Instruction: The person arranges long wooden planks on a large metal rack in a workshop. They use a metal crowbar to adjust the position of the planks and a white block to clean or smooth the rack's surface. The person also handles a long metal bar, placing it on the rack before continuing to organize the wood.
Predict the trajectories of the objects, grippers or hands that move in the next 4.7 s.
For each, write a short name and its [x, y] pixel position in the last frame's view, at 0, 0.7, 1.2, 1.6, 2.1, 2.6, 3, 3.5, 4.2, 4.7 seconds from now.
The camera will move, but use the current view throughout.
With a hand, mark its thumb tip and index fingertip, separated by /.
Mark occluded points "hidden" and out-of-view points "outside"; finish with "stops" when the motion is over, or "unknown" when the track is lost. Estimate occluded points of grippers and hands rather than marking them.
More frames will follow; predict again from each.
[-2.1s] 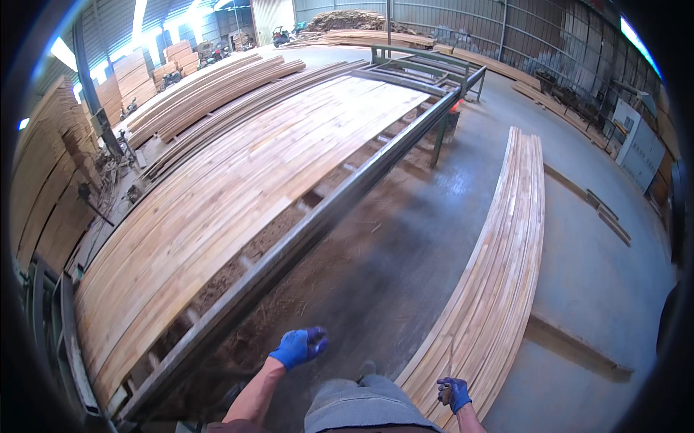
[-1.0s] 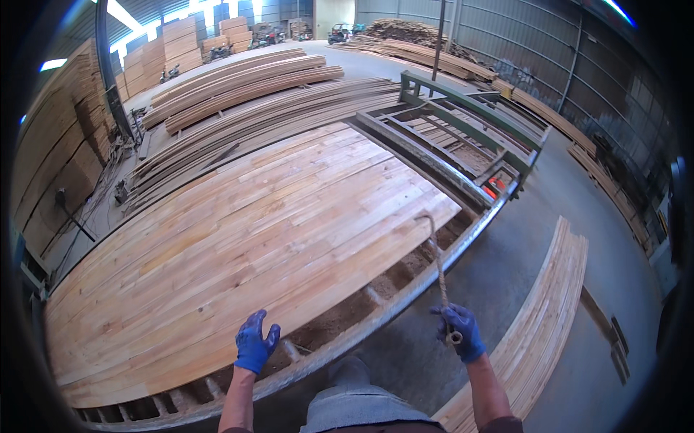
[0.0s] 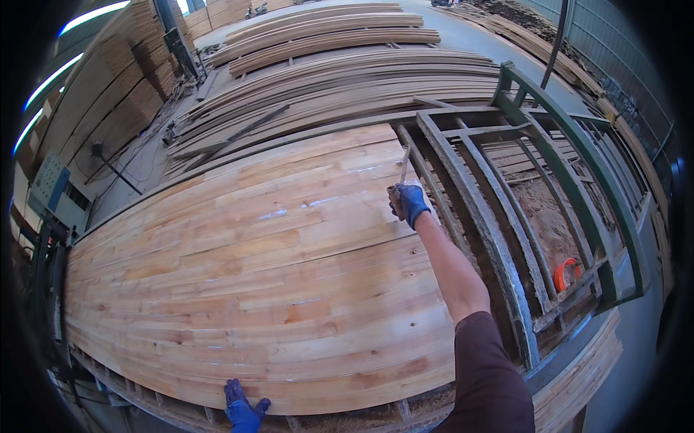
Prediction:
metal hook bar with T-handle: [403, 173] [412, 187] [436, 177] [413, 164] [420, 128] [448, 131] [400, 201] [331, 265] stops
long narrow wooden plank: [217, 180] [217, 180] [217, 180] [217, 180] [225, 133] [195, 160] [224, 180] [224, 180] [259, 168] [229, 163]
left hand: [267, 399]/[238, 380] [267, 403]/[237, 382] [270, 413]/[239, 392] [270, 412]/[238, 392] [272, 415]/[239, 394] [275, 415]/[240, 395] [276, 416]/[240, 394] [272, 419]/[240, 397] [273, 425]/[240, 400] [283, 422]/[244, 402]
right hand: [393, 183]/[393, 191] [405, 205]/[399, 209] [419, 210]/[422, 204] [402, 175]/[404, 182] [424, 149]/[410, 153] [456, 181]/[441, 177] [411, 227]/[400, 232] [372, 261]/[367, 255] [403, 128]/[409, 132] [414, 99]/[413, 108]

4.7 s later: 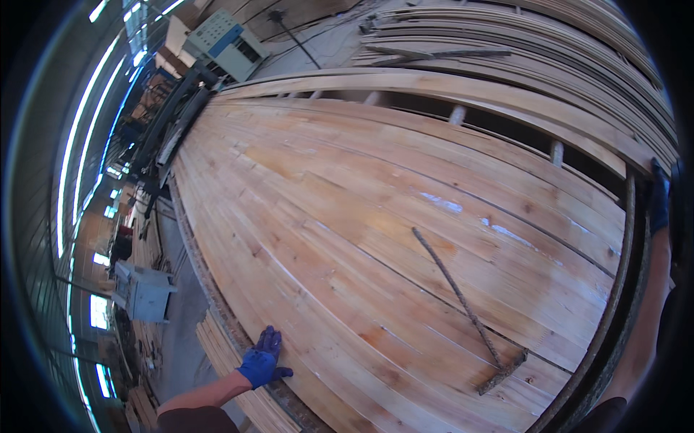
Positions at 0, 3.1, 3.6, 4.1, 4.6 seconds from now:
long narrow wooden plank: [418, 82] [409, 79] [389, 99] [270, 297] [261, 390]
left hand: [292, 373]/[276, 333] [298, 372]/[283, 332] [302, 365]/[286, 326] [265, 285]/[291, 282] [254, 349]/[276, 343]
right hand: [662, 167]/[654, 174] [654, 210]/[652, 206] unknown

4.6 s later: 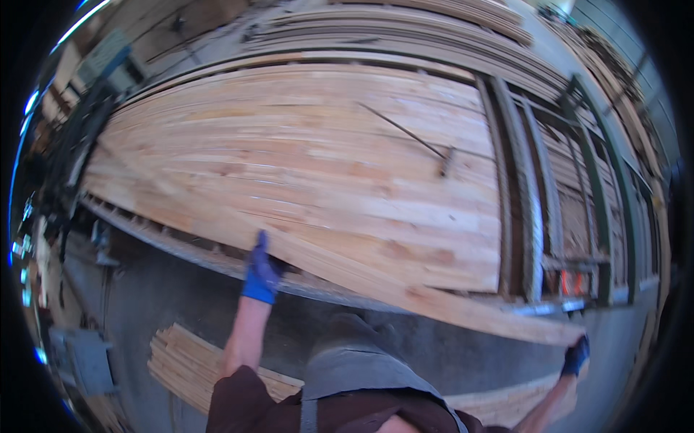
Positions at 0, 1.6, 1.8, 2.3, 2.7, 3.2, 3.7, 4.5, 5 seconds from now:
long narrow wooden plank: [293, 249] [197, 180] [190, 177] [177, 191] [172, 189] [159, 171] [182, 188] [219, 212] [165, 195]
left hand: [259, 233]/[273, 229] [210, 193]/[206, 172] [203, 186]/[199, 174] [223, 216]/[218, 207] [222, 217]/[219, 207] [144, 227]/[142, 214] [111, 229]/[109, 222] [110, 180]/[110, 173] [150, 195]/[150, 191]
right hand: [580, 336]/[580, 330] [474, 265]/[479, 263] [438, 255]/[445, 255] [469, 280]/[476, 273] [441, 281]/[449, 272] [194, 199]/[198, 181] [163, 191]/[165, 188] [185, 218]/[186, 219] [173, 213]/[175, 204]

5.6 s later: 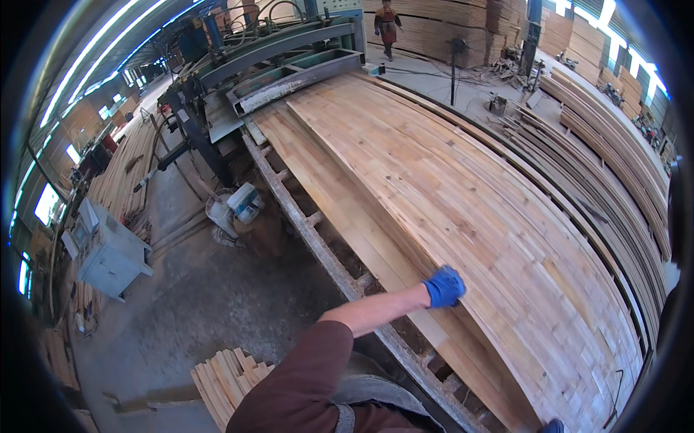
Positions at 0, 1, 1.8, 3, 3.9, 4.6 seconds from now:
long narrow wooden plank: [455, 292] [371, 182] [371, 182] [371, 182] [361, 181] [455, 293]
white and teal glue applicator: [245, 201] [245, 201] [241, 195] [324, 119] [301, 91] [359, 141]
left hand: [453, 302]/[451, 292] [377, 282]/[380, 257] [228, 308]/[233, 312] [324, 201]/[335, 188] [363, 177]/[372, 174] [321, 214]/[326, 210]
right hand: [546, 432]/outside [505, 357]/[516, 339] [248, 205]/[254, 206] [327, 132]/[330, 138] [302, 100]/[304, 103] [364, 156]/[369, 160]

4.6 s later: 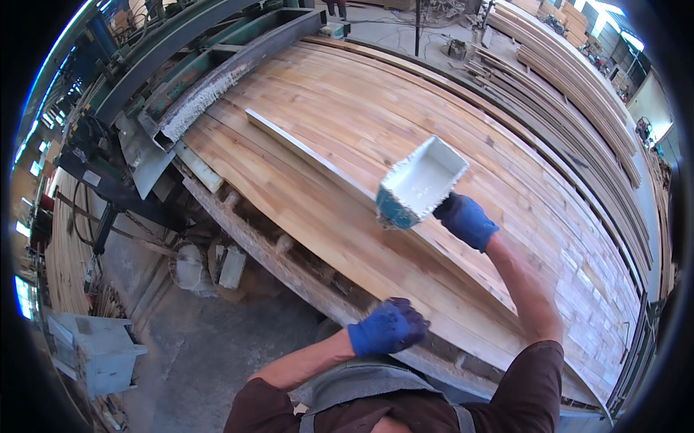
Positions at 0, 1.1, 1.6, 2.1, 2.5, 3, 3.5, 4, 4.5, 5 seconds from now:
long narrow wooden plank: [455, 265] [455, 265] [455, 265] [455, 265] [455, 265] [604, 407] [604, 408] [602, 407] [598, 409] [597, 407]
white and teal glue applicator: [421, 183] [600, 385] [608, 403] hidden hidden hidden hidden hidden hidden hidden
left hand: [423, 333]/[426, 325] outside/[492, 431] outside outside outside/[570, 432] [601, 408]/[608, 401] [600, 409]/[602, 407] [597, 406]/[598, 405] stops
right hand: [439, 212]/[441, 211] [589, 373]/[590, 369] [598, 391]/[598, 388] [605, 404]/[606, 402] [607, 410]/[608, 408] unknown

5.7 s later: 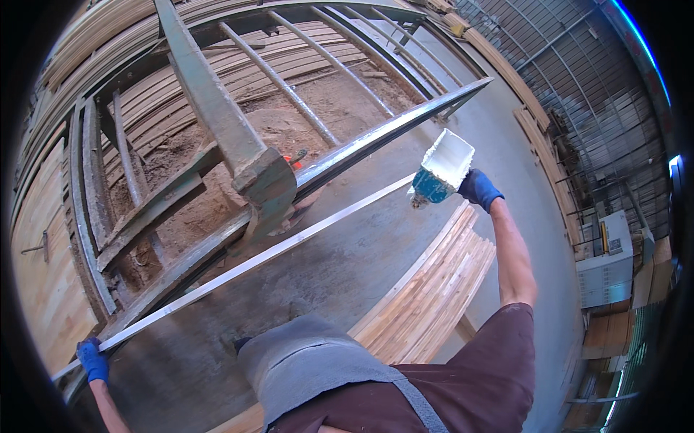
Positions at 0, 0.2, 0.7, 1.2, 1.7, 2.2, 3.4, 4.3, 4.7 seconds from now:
long narrow wooden plank: [98, 349] [100, 346] [99, 346] [99, 347] [96, 347] [97, 346] [47, 326] stops
white and teal glue applicator: [442, 168] [459, 159] [446, 149] [445, 147] [427, 158] [394, 196] [111, 316] hidden hidden
left hand: [99, 349]/[97, 344] [99, 348]/[96, 343] [97, 348]/[95, 344] [97, 348]/[95, 343] [96, 347]/[97, 344] [99, 346]/[98, 344] [86, 382]/[70, 374] unknown
right hand: [454, 186]/[459, 190] [463, 176]/[470, 183] [451, 168]/[455, 175] [449, 168]/[453, 174] [434, 179]/[440, 186] [411, 220]/[409, 210] [128, 322]/[129, 316] unknown

